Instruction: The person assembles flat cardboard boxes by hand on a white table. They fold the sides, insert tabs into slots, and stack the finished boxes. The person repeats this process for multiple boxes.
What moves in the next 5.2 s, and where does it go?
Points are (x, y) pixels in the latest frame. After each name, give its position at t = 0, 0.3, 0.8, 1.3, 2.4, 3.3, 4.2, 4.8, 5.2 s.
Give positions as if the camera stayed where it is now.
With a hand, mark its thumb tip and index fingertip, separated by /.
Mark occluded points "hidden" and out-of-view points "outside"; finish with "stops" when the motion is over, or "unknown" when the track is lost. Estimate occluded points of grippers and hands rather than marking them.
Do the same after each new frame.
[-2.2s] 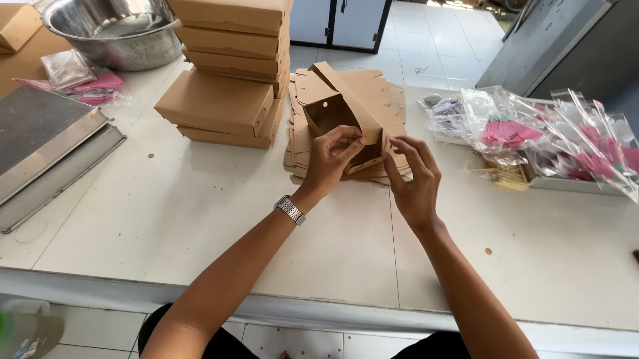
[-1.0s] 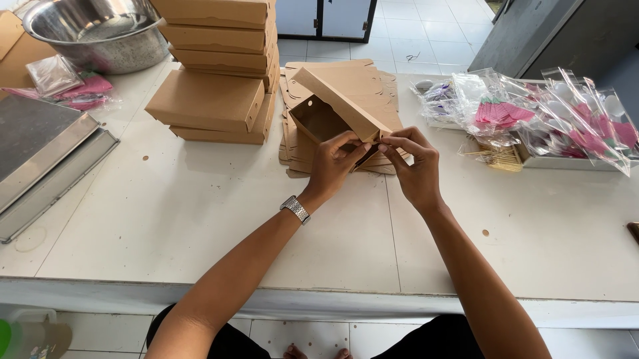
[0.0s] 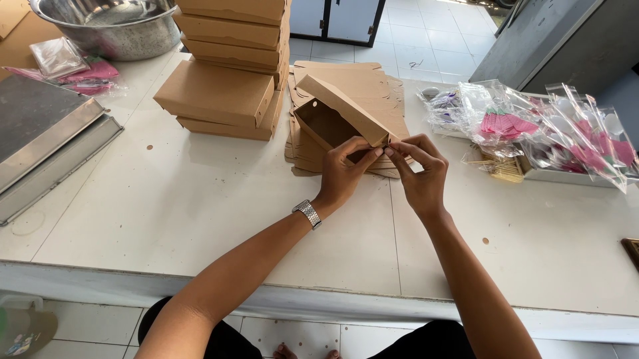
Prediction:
partly folded brown cardboard box: (342, 121) (346, 115) (340, 122) (340, 122) (343, 121) (353, 113) (350, 119) (342, 123) (340, 121)
left hand: (383, 149)/(380, 149) (376, 144)/(376, 144) (380, 150)/(381, 151) (380, 149)/(381, 149) (382, 148)/(383, 147) (382, 144)/(383, 138) (382, 148)/(379, 145) (381, 146)/(377, 147) (389, 149)/(385, 136)

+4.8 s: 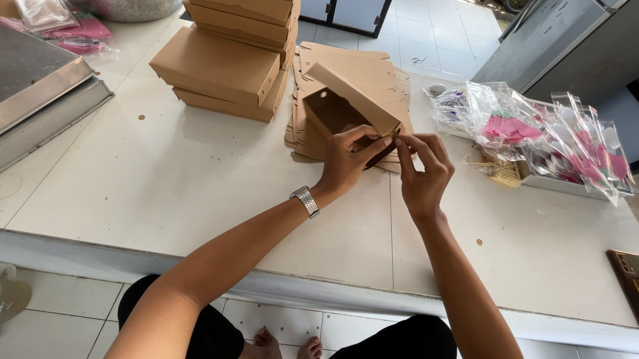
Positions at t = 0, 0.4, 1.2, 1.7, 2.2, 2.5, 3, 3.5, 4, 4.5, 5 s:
left hand: (389, 139)/(384, 140) (397, 142)/(393, 128) (399, 153)/(401, 138) (392, 142)/(389, 141) (390, 142)/(387, 143) (394, 138)/(388, 134) (387, 136)/(383, 140) (390, 135)/(387, 130) (389, 142)/(387, 137) (391, 144)/(390, 141) (390, 137)/(390, 133)

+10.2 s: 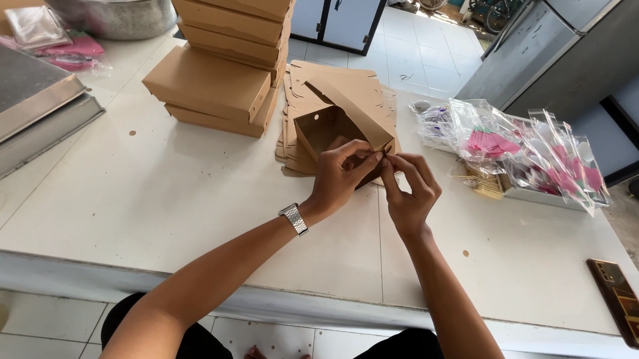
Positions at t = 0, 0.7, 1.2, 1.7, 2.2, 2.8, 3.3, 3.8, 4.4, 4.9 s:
partly folded brown cardboard box: (341, 129) (339, 127) (361, 117) (410, 113) (385, 141) (397, 148) (396, 154) stops
left hand: (381, 156)/(377, 155) (380, 156)/(375, 155) (383, 162)/(386, 149) (366, 134)/(376, 130) (320, 169)/(334, 153) (333, 164)/(331, 155) (325, 163)/(328, 155) (325, 160)/(325, 157) (322, 161)/(317, 158) (326, 147)/(327, 147)
right hand: (386, 156)/(387, 155) (384, 156)/(382, 153) (456, 158)/(441, 143) (469, 160)/(461, 140) (374, 163)/(371, 165) (343, 171)/(339, 170) (328, 170)/(326, 168) (328, 168)/(327, 165) stops

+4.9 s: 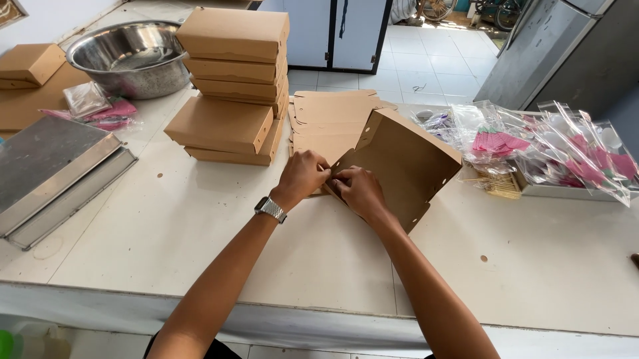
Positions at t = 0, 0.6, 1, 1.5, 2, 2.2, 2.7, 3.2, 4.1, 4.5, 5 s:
partly folded brown cardboard box: (395, 168) (397, 170) (395, 170) (396, 169) (379, 171) (373, 175) (369, 178) (359, 188) (338, 187) (334, 183) (379, 103)
left hand: (328, 167)/(330, 167) (335, 178)/(338, 174) (332, 171)/(333, 171) (335, 173)/(333, 171) (307, 170)/(313, 165) (305, 172)/(308, 169) (337, 172)/(331, 171) (330, 251)/(329, 251) (357, 259)/(357, 258) (387, 213)/(382, 198) (372, 145)/(372, 145)
right hand: (335, 184)/(333, 180) (340, 184)/(334, 182) (336, 184)/(334, 180) (336, 183)/(332, 178) (344, 154)/(355, 169) (344, 152)/(353, 171) (345, 162)/(357, 182) (353, 266)/(348, 263) (379, 266)/(375, 258) (402, 218)/(401, 214) (391, 142)/(388, 149)

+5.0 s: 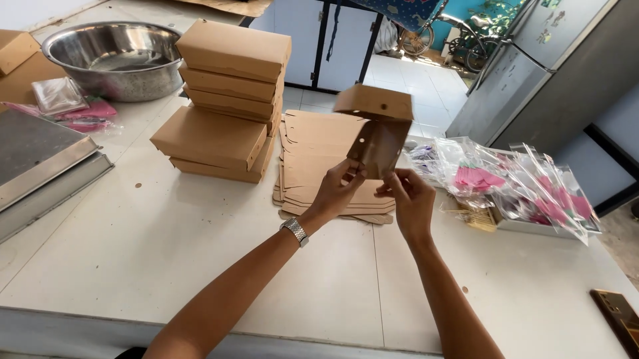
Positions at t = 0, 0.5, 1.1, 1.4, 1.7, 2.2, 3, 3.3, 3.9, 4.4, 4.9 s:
partly folded brown cardboard box: (376, 132) (341, 148) (325, 158) (325, 159) (327, 154) (337, 148) (327, 152) (325, 152) (333, 151) (322, 154) (318, 157)
left hand: (366, 171)/(366, 171) (362, 182)/(362, 180) (366, 187)/(367, 185) (364, 186)/(365, 183) (363, 185)/(363, 183) (356, 191)/(355, 191) (361, 194)/(360, 187) (359, 192)/(357, 185) (356, 197)/(354, 196) (358, 190)/(356, 187) (365, 192)/(367, 183)
right hand: (387, 171)/(383, 177) (379, 183)/(376, 184) (379, 185)/(376, 183) (379, 185)/(376, 184) (377, 186)/(374, 185) (361, 201)/(361, 198) (366, 197)/(367, 193) (364, 196)/(364, 190) (368, 198)/(367, 192) stops

